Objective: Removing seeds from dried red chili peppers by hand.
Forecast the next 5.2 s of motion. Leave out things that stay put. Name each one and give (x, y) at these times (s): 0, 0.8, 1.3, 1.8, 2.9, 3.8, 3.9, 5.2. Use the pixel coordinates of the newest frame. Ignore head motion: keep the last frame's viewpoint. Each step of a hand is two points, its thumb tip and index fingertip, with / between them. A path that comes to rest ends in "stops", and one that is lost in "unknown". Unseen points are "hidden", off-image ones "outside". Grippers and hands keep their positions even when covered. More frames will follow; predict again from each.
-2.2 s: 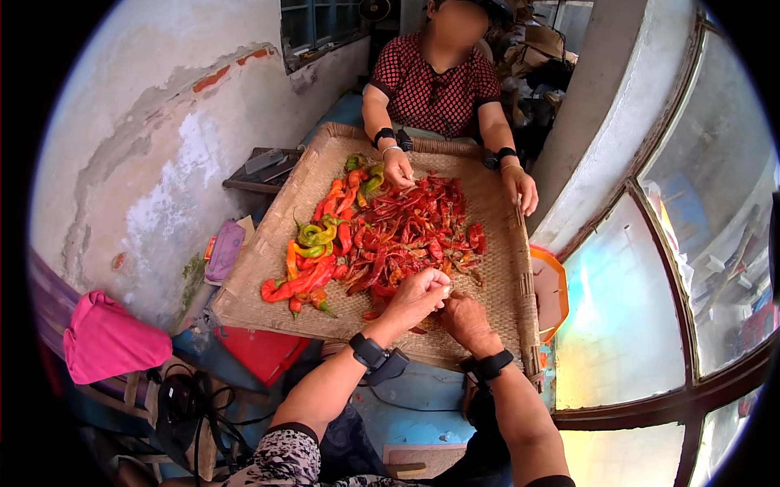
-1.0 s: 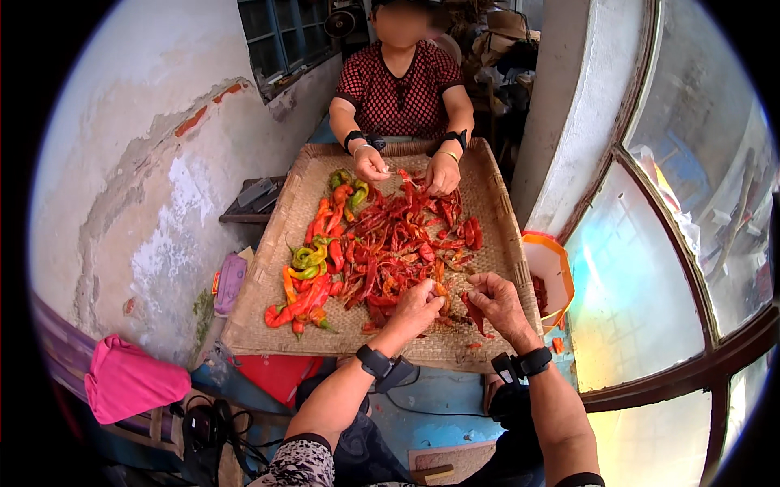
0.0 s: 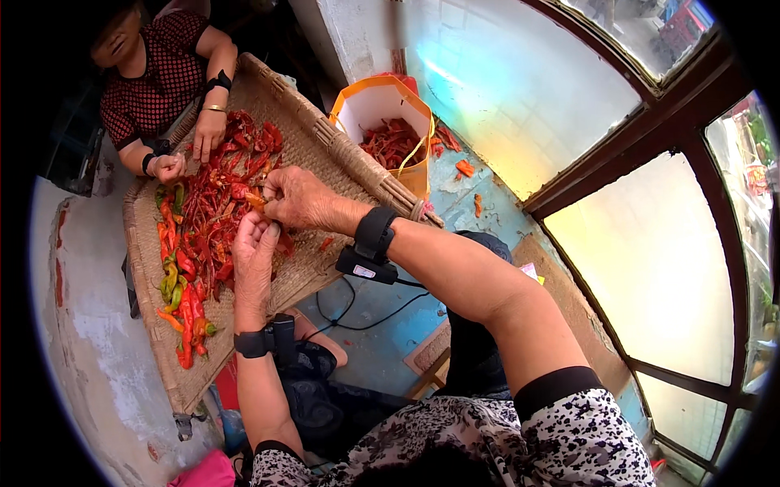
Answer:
brown shriveled chili: hidden (299, 225) (296, 213) (268, 216) hidden hidden hidden hidden
left hand: (273, 221)/(271, 210) (263, 218)/(264, 211) (239, 225)/(239, 219) (279, 225)/(278, 215) (273, 228)/(264, 215) (247, 229)/(234, 221) (254, 227)/(242, 219) (241, 208)/(229, 180)
right hand: (267, 207)/(276, 202) (310, 130)/(315, 121) (312, 204)/(311, 203) (274, 220)/(273, 213) (279, 205)/(282, 188) (307, 115)/(304, 121) (297, 126)/(296, 131) (248, 208)/(254, 211)

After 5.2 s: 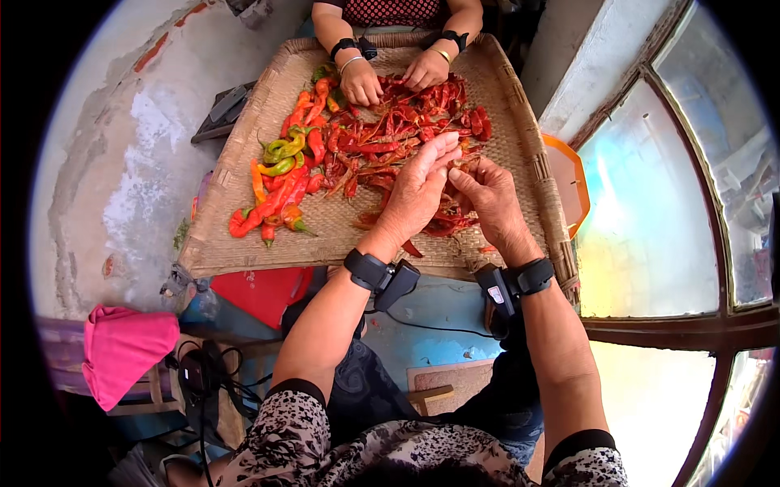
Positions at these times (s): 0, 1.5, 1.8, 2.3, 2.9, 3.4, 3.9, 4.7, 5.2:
dried red chili: (453, 170) (533, 128) (531, 127) hidden hidden hidden hidden hidden hidden
dried red chili: hidden hidden hidden hidden (458, 182) (504, 158) hidden hidden hidden
left hand: (448, 164)/(454, 133) (398, 188)/(397, 185) (404, 187)/(404, 182) (397, 182)/(393, 181) (388, 188)/(395, 176) (426, 195)/(426, 191) (448, 190)/(450, 184) (419, 163)/(412, 151) (431, 163)/(425, 155)
right hand: (452, 170)/(451, 175) (524, 157)/(529, 157) (567, 170)/(574, 162) (522, 125)/(532, 105) (469, 192)/(466, 173) (501, 169)/(501, 173) (567, 159)/(579, 155) (523, 151)/(519, 153) (474, 198)/(487, 192)

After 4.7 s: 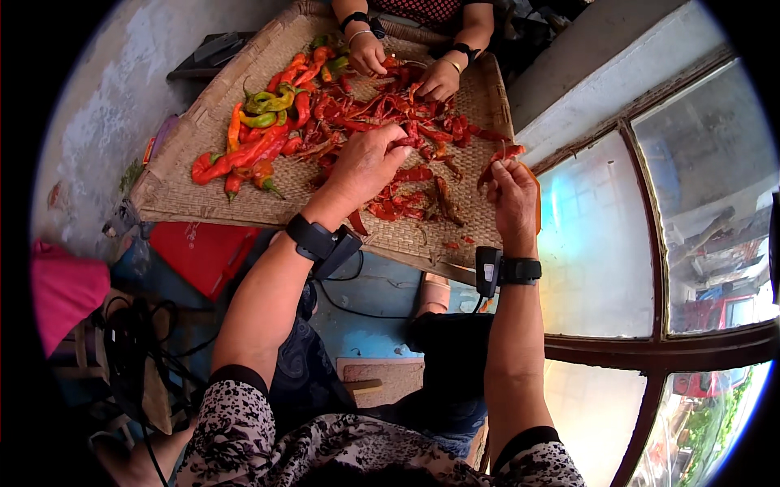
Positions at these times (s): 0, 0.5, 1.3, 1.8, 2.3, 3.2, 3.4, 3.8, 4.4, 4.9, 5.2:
dried red chili: hidden hidden hidden hidden (429, 197) (438, 152) (433, 158) (513, 158) hidden hidden hidden
small dried chili piece: hidden hidden hidden hidden hidden hidden hidden hidden hidden (413, 185) (505, 155)
left hand: (408, 149)/(403, 136) (419, 152)/(412, 144) (411, 154)/(408, 144) (417, 177)/(417, 175) (404, 177)/(404, 177) (425, 152)/(423, 157) (422, 158)/(426, 158) (430, 154)/(432, 145) (404, 200)/(406, 189) (398, 187)/(401, 177) (394, 171)/(396, 167)
right hand: (503, 164)/(498, 165) (441, 196)/(453, 194) (435, 196)/(442, 194) (440, 196)/(443, 194) (430, 202)/(437, 200) (423, 164)/(422, 165) (419, 171)/(419, 170) (523, 155)/(513, 158) (452, 204)/(456, 203) (413, 194)/(421, 188) (498, 156)/(497, 165)

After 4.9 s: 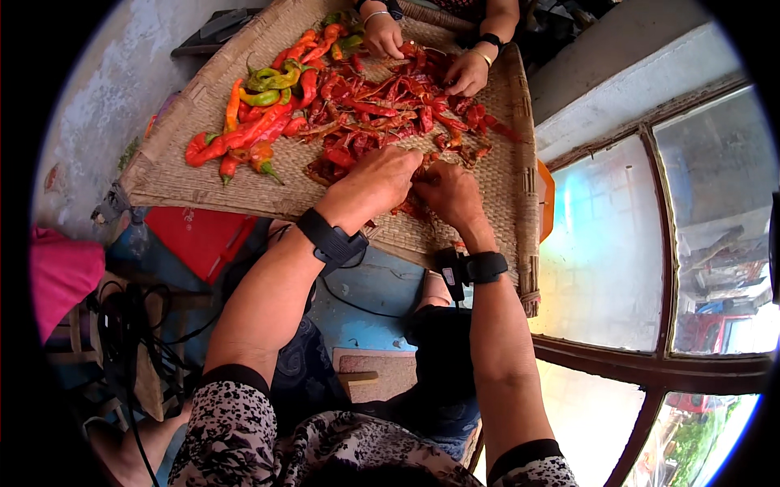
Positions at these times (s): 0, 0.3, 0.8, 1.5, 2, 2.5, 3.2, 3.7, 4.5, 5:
small dried chili piece: (422, 175) (523, 150) hidden hidden hidden hidden hidden hidden hidden hidden
dried red chili: hidden hidden hidden (411, 172) (457, 164) (557, 164) hidden hidden hidden hidden
dried red chili: hidden hidden hidden hidden hidden hidden (421, 131) (542, 154) hidden hidden
left hand: (405, 177)/(409, 166) (402, 160)/(404, 155) (420, 139)/(420, 136) (362, 151)/(360, 136) (377, 133)/(381, 127) (387, 163)/(382, 151) (412, 149)/(402, 148) (406, 144)/(406, 130) (372, 136)/(364, 132) (390, 121)/(381, 122)
right hand: (421, 185)/(430, 178) (515, 151)/(513, 161) (422, 173)/(428, 159) (410, 177)/(420, 153) (468, 155)/(460, 151) (553, 160)/(536, 155) (433, 155)/(435, 156) (555, 162)/(545, 162) (452, 155)/(453, 150) (418, 159)/(428, 139)

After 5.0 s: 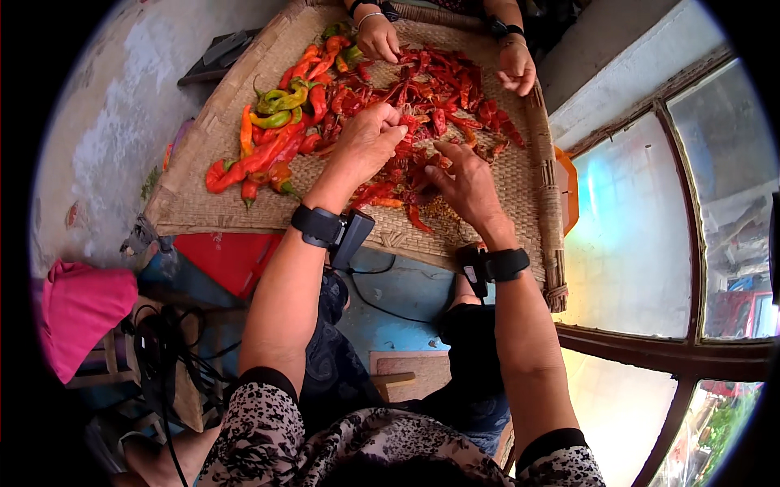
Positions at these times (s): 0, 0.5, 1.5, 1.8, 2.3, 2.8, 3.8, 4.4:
dried red chili: hidden hidden hidden hidden hidden hidden (452, 204) (467, 162)
left hand: (405, 128)/(396, 130) (400, 119)/(391, 124) (434, 158)/(434, 142) (418, 168)/(421, 156) (414, 134)/(413, 129) (417, 140)/(419, 129) (414, 167)/(407, 159) (425, 169)/(416, 163)
right hand: (438, 162)/(446, 141) (467, 149)/(464, 146) (559, 152)/(547, 154) (478, 190)/(485, 184) (556, 149)/(543, 148) (495, 146)/(489, 157) (467, 198)/(472, 194) (477, 187)/(482, 185)

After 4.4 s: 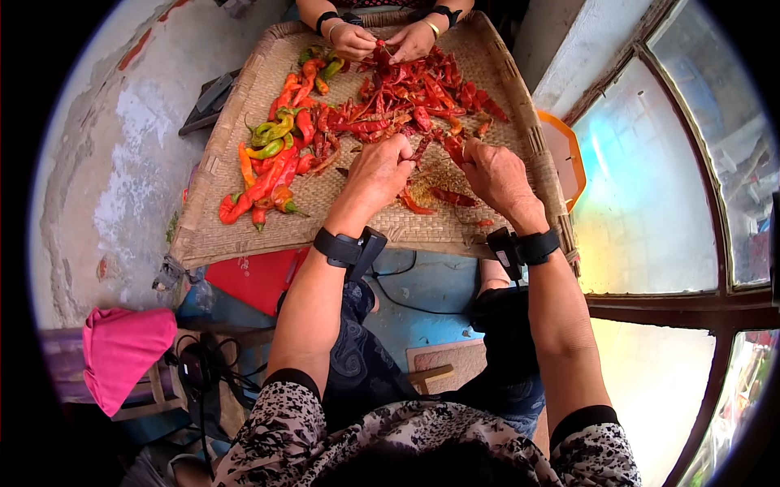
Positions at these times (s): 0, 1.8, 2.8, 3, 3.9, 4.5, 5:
pale orange dried chili: hidden (454, 160) (437, 161) (498, 107) hidden hidden hidden
orange-brown dried chili: hidden hidden hidden hidden (462, 145) (537, 114) hidden
left hand: (410, 164)/(401, 160) (413, 174)/(412, 167) (429, 177)/(420, 175) (413, 163)/(409, 162) (408, 166)/(400, 163) (410, 163)/(402, 161) (401, 162)/(394, 160)
right hand: (468, 170)/(472, 167) (455, 168)/(461, 155) (436, 166)/(438, 169) (507, 112)/(501, 119) (463, 152)/(460, 141) (549, 113)/(544, 109) (438, 163)/(443, 151)

